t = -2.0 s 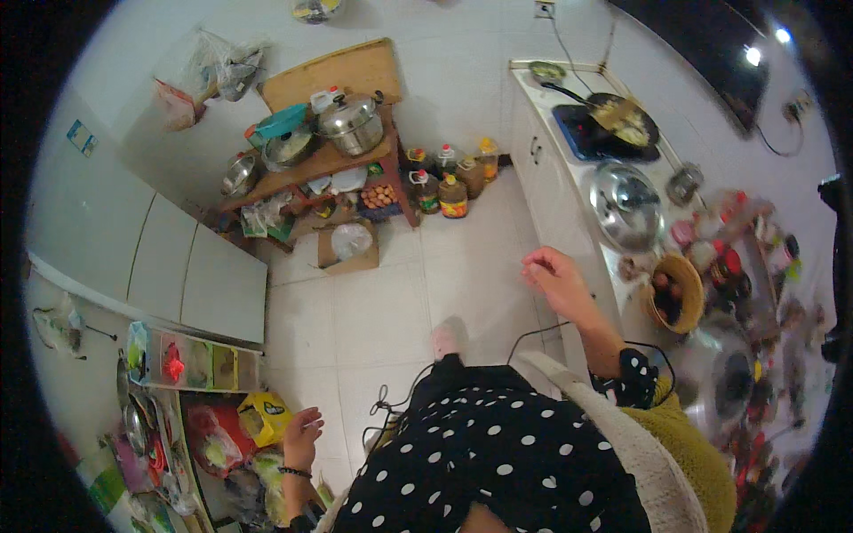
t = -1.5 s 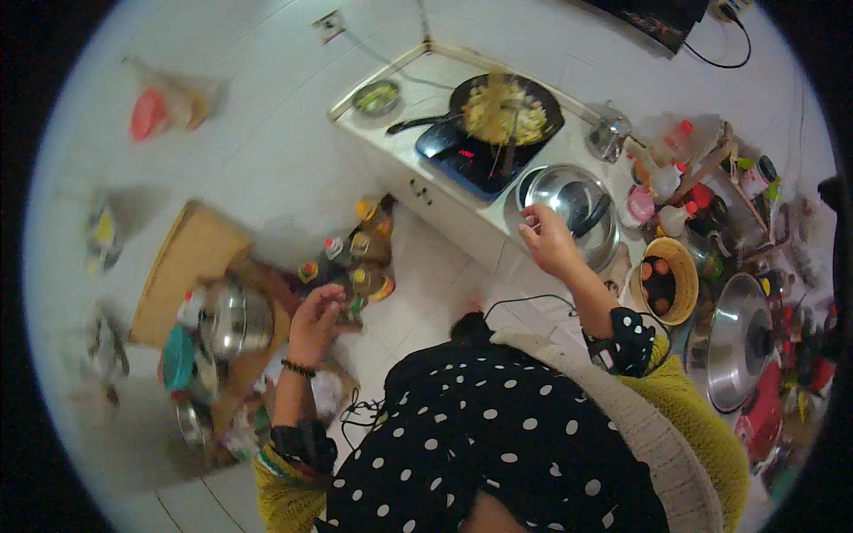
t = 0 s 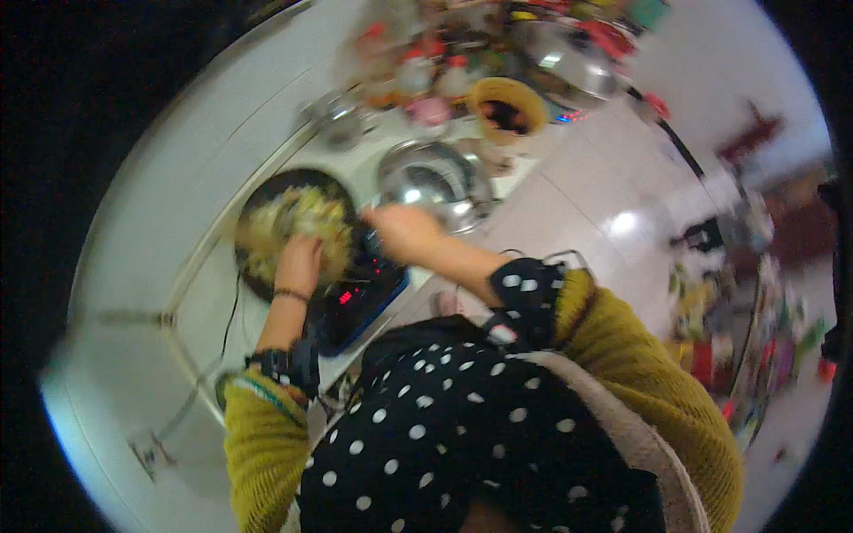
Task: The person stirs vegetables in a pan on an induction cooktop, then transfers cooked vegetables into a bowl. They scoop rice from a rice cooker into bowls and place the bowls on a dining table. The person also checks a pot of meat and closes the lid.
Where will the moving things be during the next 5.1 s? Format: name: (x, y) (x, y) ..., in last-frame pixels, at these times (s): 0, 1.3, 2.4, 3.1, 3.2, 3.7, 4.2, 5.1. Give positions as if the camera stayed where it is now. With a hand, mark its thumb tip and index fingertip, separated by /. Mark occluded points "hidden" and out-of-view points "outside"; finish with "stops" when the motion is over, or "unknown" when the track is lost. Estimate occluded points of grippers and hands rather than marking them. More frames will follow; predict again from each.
metal spatula with dark handle: (340, 223) (323, 178) (341, 177) (342, 204) (335, 222) (315, 241) (298, 210) (311, 204)
bundle of dry noodles: (273, 243) (286, 245) (286, 247) (286, 247) (291, 249) (293, 234) (287, 226) (282, 226)
left hand: (318, 248)/(318, 243) (269, 252)/(259, 245) (312, 345)/(295, 339) (314, 341)/(300, 334) stops
right hand: (382, 232)/(375, 222) (387, 139)/(377, 131) (378, 146)/(396, 147) (395, 195)/(387, 198) (384, 212)/(377, 216) (365, 247)/(356, 232) (372, 213)/(358, 196) (390, 194)/(359, 185)

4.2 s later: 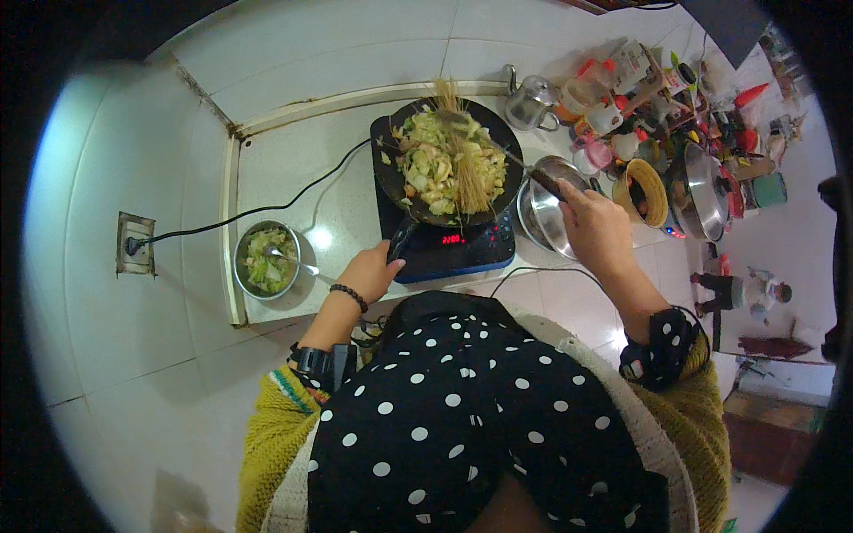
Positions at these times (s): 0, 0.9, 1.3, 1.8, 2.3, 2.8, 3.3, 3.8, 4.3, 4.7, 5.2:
metal spatula with dark handle: (504, 152) (520, 157) (516, 159) (505, 183) (512, 196) (544, 147) (498, 174) (500, 183) (489, 183) (484, 167) (504, 117)
bundle of dry noodles: (464, 153) (459, 150) (452, 153) (432, 166) (401, 178) (394, 181) (390, 183) (401, 180) (418, 181) (445, 157) (437, 156)
left hand: (401, 262)/(388, 252) (398, 264)/(384, 247) (395, 265)/(380, 248) (395, 241)/(384, 217) (429, 218)/(450, 196) (438, 208)/(442, 199) (430, 215)/(435, 207) (408, 229)/(415, 214) (387, 258)/(380, 259) stops
right hand: (567, 206)/(564, 185) (588, 203)/(574, 178) (567, 198)/(561, 192) (563, 222)/(554, 215) (575, 229)/(569, 216) (595, 162)/(596, 163) (546, 192)/(537, 196) (553, 200)/(541, 200) (535, 209)/(533, 200) (554, 204)/(545, 185) (561, 118)/(562, 116)

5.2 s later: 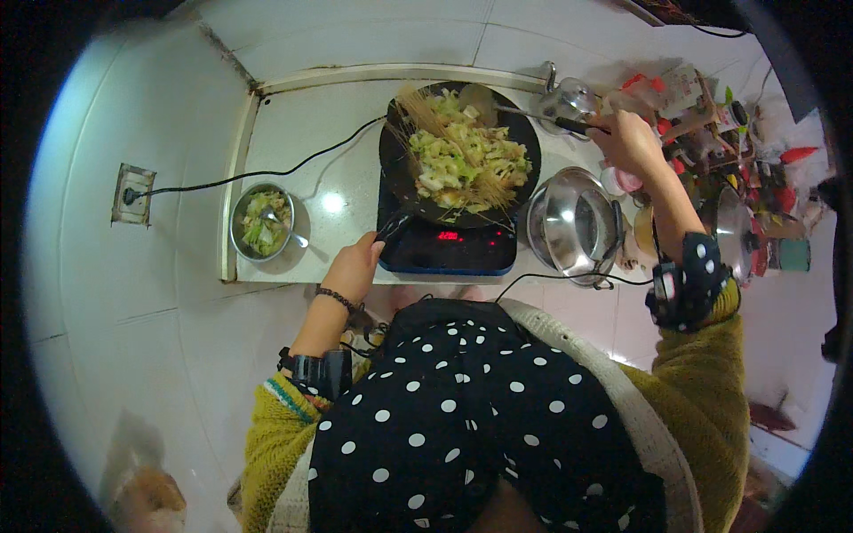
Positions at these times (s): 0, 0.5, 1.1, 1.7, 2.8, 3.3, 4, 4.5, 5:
metal spatula with dark handle: (530, 116) (523, 144) (490, 173) (557, 185) (497, 194) (565, 147) (524, 146) (504, 178) (489, 142)
bundle of dry noodles: (450, 145) (444, 163) (453, 161) (457, 154) (442, 159) (444, 156) (444, 156) (451, 156) (434, 156)
right hand: (592, 130)/(594, 128) (591, 168)/(585, 155) (560, 210)/(552, 191) (610, 216)/(615, 220) (553, 254)/(554, 237) (625, 179)/(628, 175) (580, 166)/(570, 167) (577, 231)/(570, 208) (558, 162)/(551, 146)

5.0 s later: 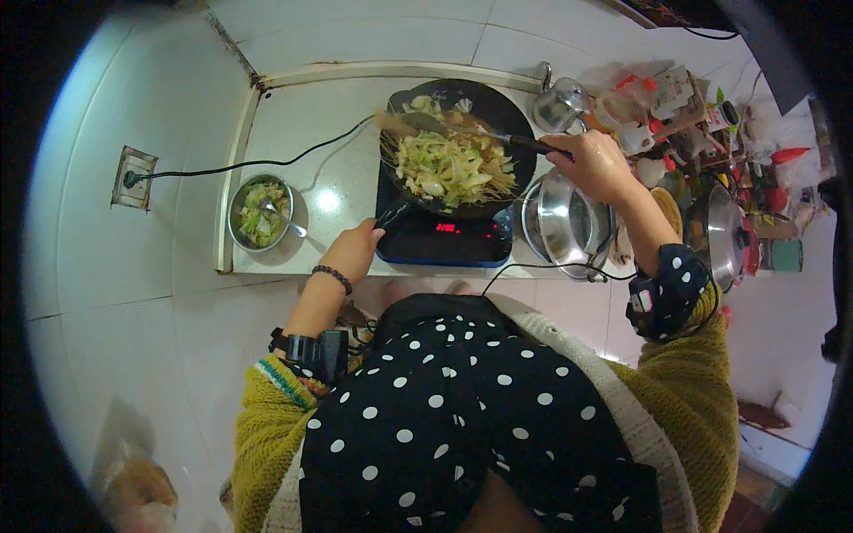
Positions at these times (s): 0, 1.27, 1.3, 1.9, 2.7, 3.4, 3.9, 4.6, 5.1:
metal spatula with dark handle: (486, 135) (503, 146) (505, 147) (464, 182) (495, 159) (559, 166) (521, 163) (511, 141) (526, 113)
bundle of dry noodles: (433, 148) (478, 137) (478, 138) (466, 136) (490, 157) (478, 150) stops
right hand: (554, 155)/(547, 140) (550, 175)/(549, 170) (554, 176)/(553, 172) (539, 229)/(533, 202) (532, 203)/(528, 198) (602, 204)/(599, 194) (562, 201)/(557, 191) (548, 170)/(548, 162) (593, 162)/(574, 132)

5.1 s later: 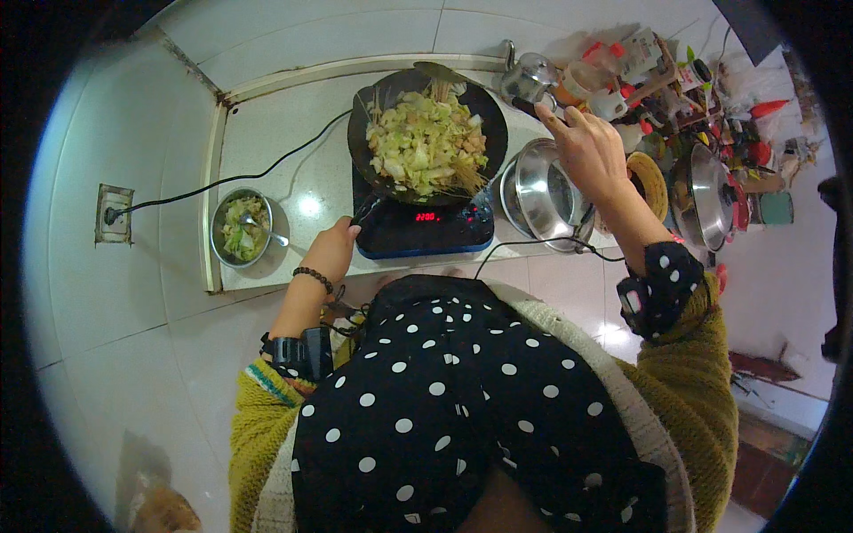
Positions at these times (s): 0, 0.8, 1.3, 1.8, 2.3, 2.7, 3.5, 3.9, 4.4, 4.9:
metal spatula with dark handle: (490, 92) (496, 111) (508, 171) (504, 150) (497, 157) (506, 146) (486, 156) (487, 177) (457, 187) (488, 186)
bundle of dry noodles: (450, 139) (454, 141) (450, 148) (456, 149) (436, 154) (435, 152) (444, 146) (438, 140) (447, 143) (444, 133)
right hand: (564, 133)/(541, 105) (569, 154)/(548, 131) (596, 185)/(564, 168) (596, 157)/(568, 143) (582, 169)/(556, 156) (604, 165)/(584, 145) (572, 167)/(542, 150) (585, 208)/(569, 184) (515, 204)/(516, 201) (550, 225)/(548, 239)

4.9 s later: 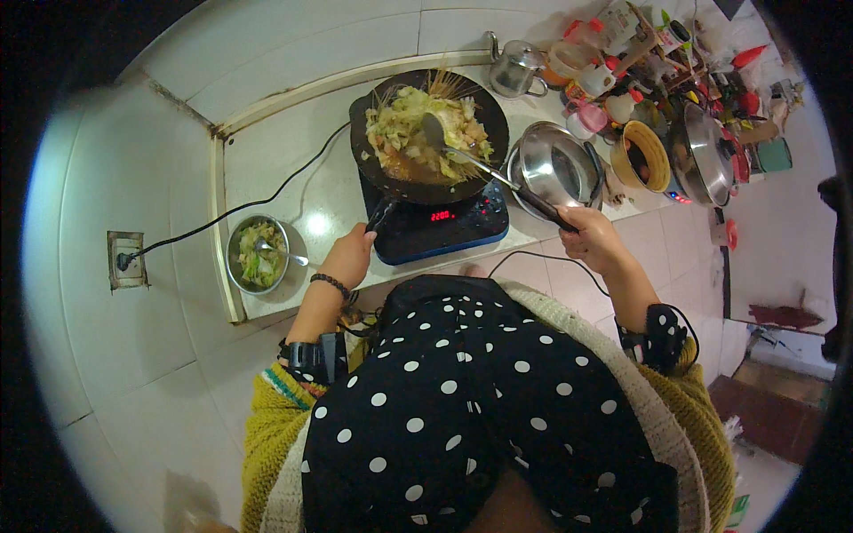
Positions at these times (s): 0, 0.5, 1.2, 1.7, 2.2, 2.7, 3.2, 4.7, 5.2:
metal spatula with dark handle: (497, 176) (527, 157) (502, 155) (443, 116) (484, 150) (471, 159) (521, 137) (492, 149) (486, 129)
left hand: (372, 234)/(367, 239) (372, 233)/(366, 240) (373, 233)/(367, 238) (372, 233)/(366, 238) (373, 232)/(365, 235) (375, 233)/(367, 237) (374, 232)/(366, 237) (315, 256)/(324, 250) (269, 298)/(277, 299)
right hand: (563, 205)/(562, 218) (595, 196)/(598, 218) (562, 180)/(559, 179) (504, 149)/(497, 126) (531, 180)/(541, 187) (547, 185)/(537, 168) (578, 159)/(570, 146) (576, 199)/(548, 176) (574, 189)/(545, 160)

